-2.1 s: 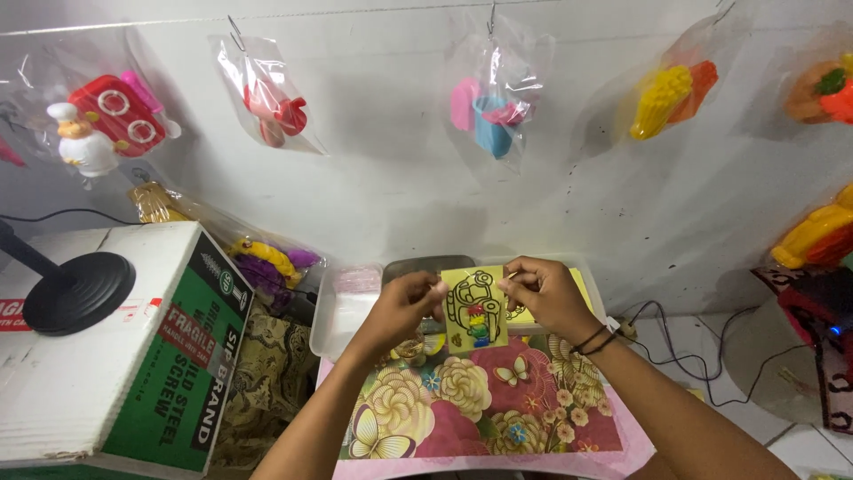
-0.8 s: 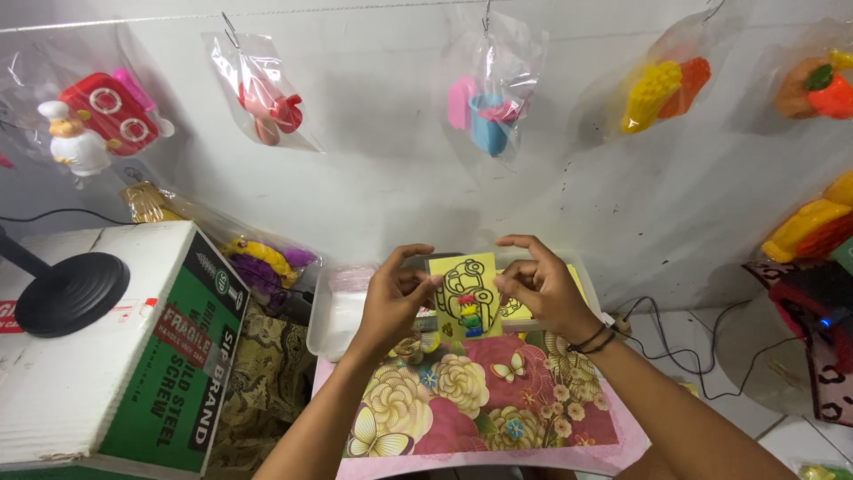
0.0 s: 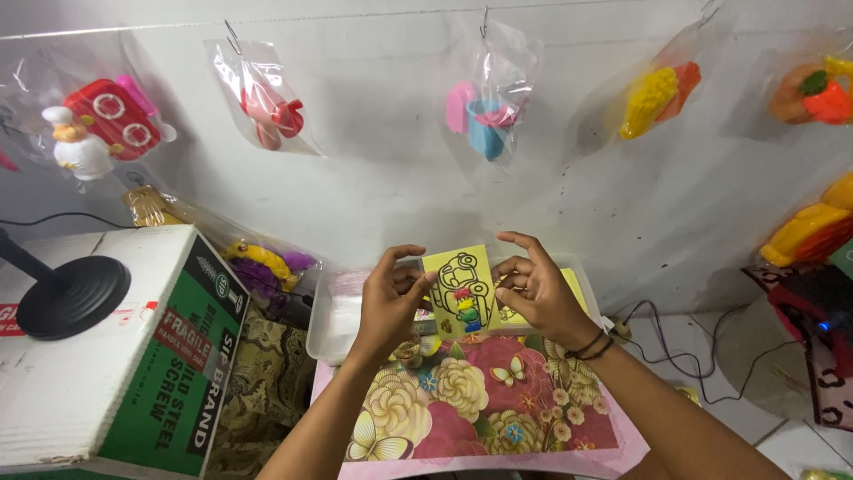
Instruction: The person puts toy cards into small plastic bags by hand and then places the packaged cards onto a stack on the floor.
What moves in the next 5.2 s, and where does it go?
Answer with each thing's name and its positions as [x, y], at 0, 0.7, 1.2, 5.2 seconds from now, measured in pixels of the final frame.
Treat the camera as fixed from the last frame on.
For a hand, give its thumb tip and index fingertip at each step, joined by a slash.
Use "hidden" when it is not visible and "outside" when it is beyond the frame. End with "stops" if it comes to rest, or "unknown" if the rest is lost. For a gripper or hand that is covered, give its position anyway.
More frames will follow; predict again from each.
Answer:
bagged yellow car card with colorful pieces: [461, 291] [467, 293] [469, 302] [712, 449]
left hand: [434, 276]/[425, 250] [440, 280]/[433, 254] [446, 282]/[436, 256] [361, 350]/[375, 309]
right hand: [501, 293]/[501, 234] [498, 291]/[500, 237] [493, 283]/[499, 237] [744, 451]/[742, 443]

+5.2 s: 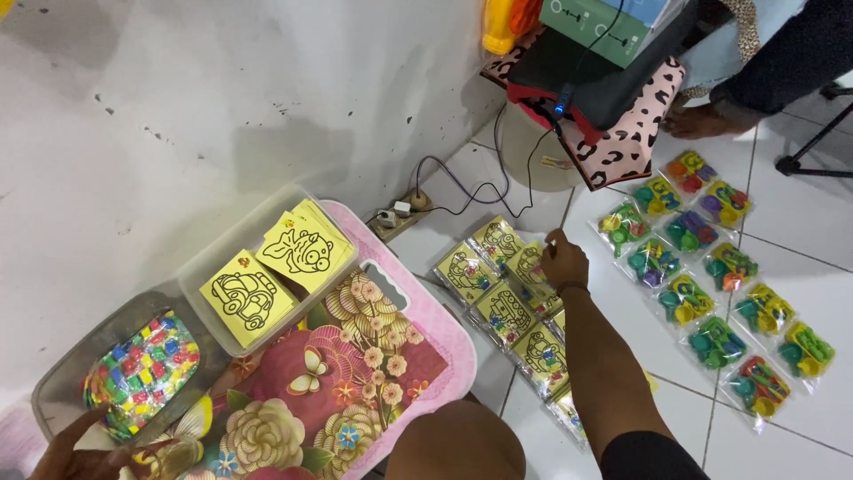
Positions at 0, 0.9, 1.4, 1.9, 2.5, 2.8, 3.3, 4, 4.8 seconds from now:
small clear plastic bag: hidden hidden hidden hidden hidden hidden hidden [69, 443] outside
left hand: outside/[112, 415] [134, 475]/[124, 413] outside/[126, 413] [134, 472]/[129, 414] outside/[67, 467] [52, 479]/[50, 460] outside/[88, 469] [109, 445]/[112, 443] outside
right hand: [551, 251]/[548, 245] [547, 275]/[554, 262] [529, 295]/[529, 280] [536, 293]/[530, 290] [280, 271]/[266, 281] outside/[39, 458] outside/[33, 407] outside outside

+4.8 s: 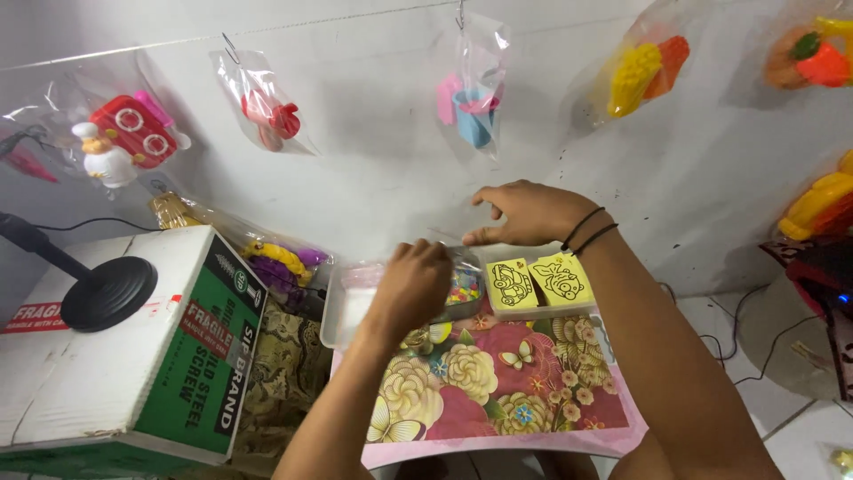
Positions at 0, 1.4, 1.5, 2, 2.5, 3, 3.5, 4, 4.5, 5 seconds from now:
small clear plastic bag: [450, 260] [473, 309] [476, 303] [462, 300] [463, 304] [461, 315] [459, 314] [454, 316] stops
yellow card with car drawing: [510, 284] [510, 284] [510, 284] [510, 284] [510, 284] [510, 284] [510, 284] [508, 282] [510, 278] [524, 260]
left hand: [444, 279]/[442, 277] [476, 303]/[459, 310] [476, 304]/[457, 313] [450, 309]/[442, 309] [450, 314]/[439, 316] [448, 315]/[434, 317] [443, 316]/[431, 317] [443, 316]/[432, 318] [438, 320]/[432, 318] [435, 319]/[430, 318]
right hand: [468, 244]/[477, 214] [510, 279]/[515, 284] [505, 278]/[509, 281] [526, 303]/[526, 294] [525, 306]/[520, 290] [540, 303]/[544, 296] [518, 310]/[522, 302] [521, 301]/[519, 290] [527, 289]/[527, 269] [551, 271]/[550, 255]

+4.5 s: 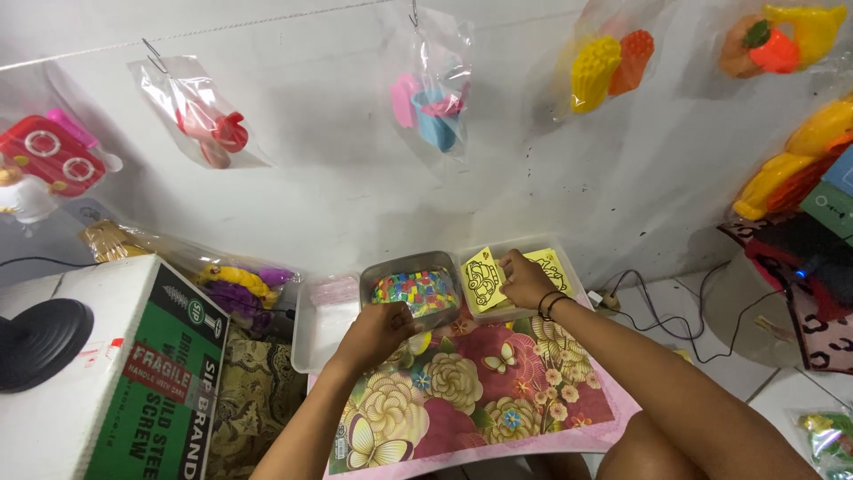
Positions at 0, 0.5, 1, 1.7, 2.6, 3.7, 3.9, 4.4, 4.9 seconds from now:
small clear plastic bag: [431, 324] [429, 328] [425, 316] [438, 322] [432, 315] [430, 331] [434, 331] [450, 334] [455, 331]
yellow card with car drawing: [484, 279] [496, 259] [520, 326] [519, 341] [472, 303] [434, 325] [437, 326] [452, 332] [453, 332]
left hand: [414, 331]/[407, 330] [411, 330]/[405, 330] [412, 331]/[405, 328] [424, 332]/[418, 324] [419, 331]/[413, 330] [410, 341]/[414, 331] [414, 341]/[416, 330] [426, 347]/[433, 326] [436, 344]/[443, 321]
right hand: [502, 289]/[500, 268] [524, 269]/[522, 253] [550, 312]/[541, 312] [540, 336]/[527, 332] [504, 292]/[482, 278] [456, 312]/[452, 310] [460, 310]/[451, 310] [472, 313]/[461, 311] [472, 316]/[469, 311]

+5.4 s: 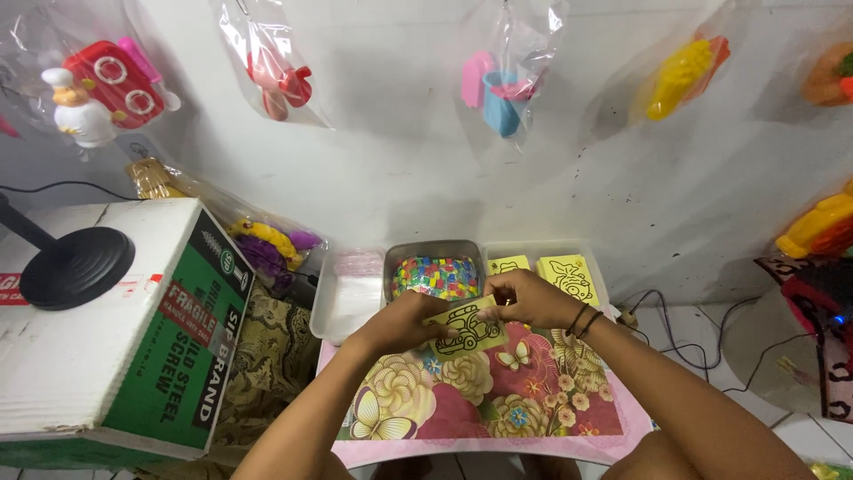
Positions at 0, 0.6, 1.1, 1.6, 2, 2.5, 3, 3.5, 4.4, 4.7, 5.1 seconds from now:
small clear plastic bag: [477, 320] [491, 308] [494, 310] [492, 310] [493, 300] [479, 289] [416, 343] [388, 369] [389, 377] [404, 369] [420, 366]
yellow card with car drawing: [465, 328] [459, 330] [455, 337] [452, 340] [449, 336] [432, 318] [367, 361] [338, 385] [338, 388] [355, 377] [372, 374]
left hand: [450, 333]/[458, 319] [457, 333]/[458, 324] [464, 334]/[462, 327] [466, 335]/[466, 323] [454, 338]/[455, 314] [431, 319]/[431, 293] [372, 367]/[379, 337] [347, 386]/[358, 359] [344, 394]/[362, 350] [361, 382]/[377, 339] [380, 379]/[391, 340]
right hand: [480, 314]/[486, 311] [481, 321]/[492, 320] [478, 323]/[485, 322] [476, 326]/[477, 324] [476, 307]/[478, 309] [482, 292]/[485, 300] [500, 352]/[500, 348] [467, 331]/[468, 326] [430, 278]/[410, 285] [446, 293]/[441, 292] [452, 293]/[435, 283]

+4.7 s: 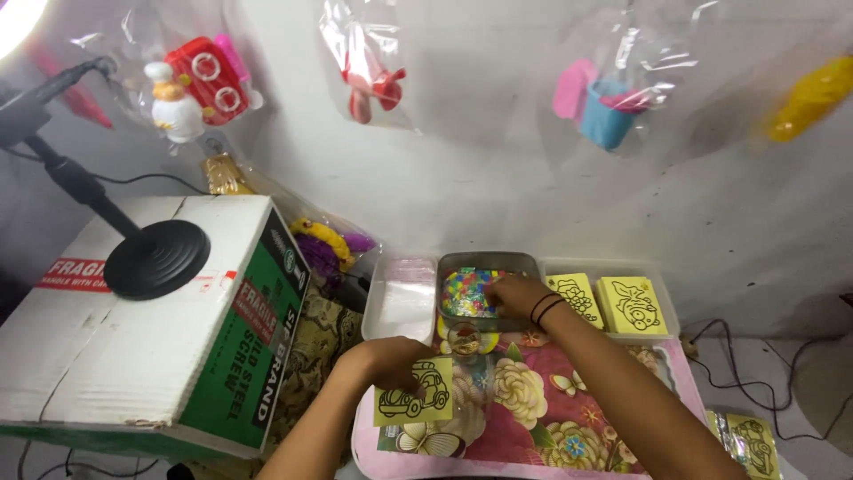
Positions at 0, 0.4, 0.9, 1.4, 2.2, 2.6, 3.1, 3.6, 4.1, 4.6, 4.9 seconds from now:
small clear plastic bag: [464, 387] [482, 385] [506, 373] [538, 355] [575, 335] [572, 333] [545, 338] [551, 341] [561, 341] [540, 344] [517, 347]
yellow card with car drawing: [413, 391] [432, 390] [455, 376] [494, 356] [528, 359] [525, 367] [522, 364] [532, 367] [534, 368] [522, 370] [503, 368]
small packet of colorful pieces: hidden hidden [525, 292] [586, 345] [536, 342] [527, 343] [523, 340] [525, 342] [522, 340] [511, 343] [490, 341]
left hand: [421, 397]/[435, 352] [441, 396]/[449, 355] [463, 384]/[479, 337] [496, 364]/[506, 329] [540, 355]/[542, 339] [540, 362]/[542, 340] [521, 359]/[523, 343] [527, 365]/[533, 349] [526, 367]/[533, 345] [519, 370]/[527, 341] [496, 367]/[504, 341]
right hand: [503, 308]/[497, 307] [507, 309]/[489, 296] [528, 299]/[522, 295] [593, 344]/[588, 337] [560, 337]/[561, 307] [539, 337]/[547, 331] [537, 339]/[533, 338] [534, 345]/[536, 343] [529, 343]/[537, 342] [530, 335]/[540, 336] [538, 329]/[546, 332]

